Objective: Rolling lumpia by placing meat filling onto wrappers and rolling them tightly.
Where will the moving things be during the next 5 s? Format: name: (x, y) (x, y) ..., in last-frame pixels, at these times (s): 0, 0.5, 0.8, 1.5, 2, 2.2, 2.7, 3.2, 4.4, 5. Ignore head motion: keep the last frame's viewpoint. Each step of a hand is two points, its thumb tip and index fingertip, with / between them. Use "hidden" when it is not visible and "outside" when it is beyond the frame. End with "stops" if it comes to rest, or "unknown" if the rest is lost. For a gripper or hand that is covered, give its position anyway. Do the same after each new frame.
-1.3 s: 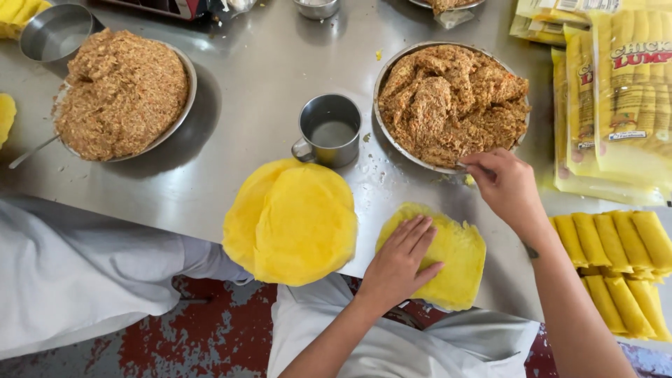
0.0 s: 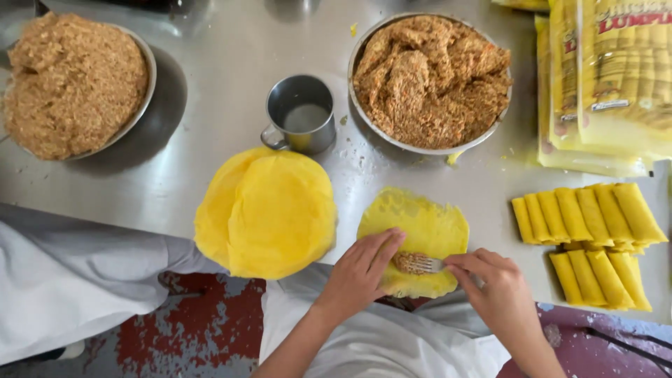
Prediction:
metal fork: (441, 265) (429, 253) (457, 183) (455, 142) stops
yellow lumpia wrapper: (414, 243) (414, 243) (410, 246) (414, 225) (414, 221) (414, 218) (415, 222) (417, 219) (416, 204) (417, 190)
left hand: (393, 281)/(401, 233) (390, 278)/(396, 233) (399, 282)/(408, 266) (414, 269)/(417, 237) (386, 237)/(392, 228) (390, 237)/(398, 227) (368, 245)/(357, 245) (414, 258)/(413, 244) (411, 211)/(410, 204) (406, 181)/(408, 179)
right hand: (454, 274)/(449, 266) (436, 260)/(434, 256) (480, 198)/(473, 193) (422, 263)/(423, 220) (441, 240)/(444, 237) (436, 239)/(437, 237) (452, 252)/(465, 253) (428, 249)/(434, 237) (429, 216)/(428, 208) (435, 187)/(428, 181)

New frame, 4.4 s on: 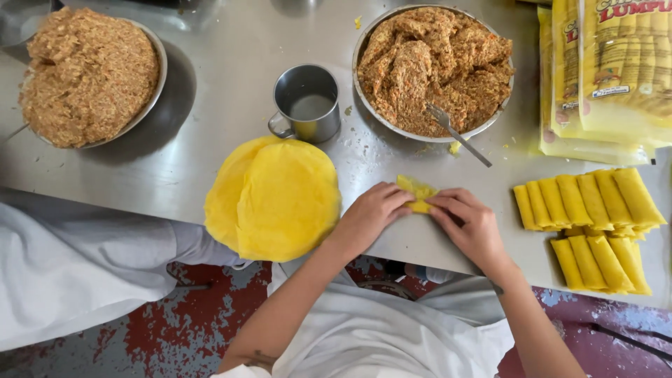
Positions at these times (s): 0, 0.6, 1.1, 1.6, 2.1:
yellow lumpia wrapper: (417, 200) (417, 185) (418, 218) (423, 217) (448, 278)
left hand: (412, 208)/(412, 201) (408, 179)/(410, 177) (418, 223)/(415, 219) (409, 220)/(416, 207) (425, 271)/(437, 262)
right hand: (430, 213)/(429, 205) (436, 184)/(429, 178) (424, 228)/(423, 214) (438, 227)/(443, 213) (450, 294)/(455, 235)

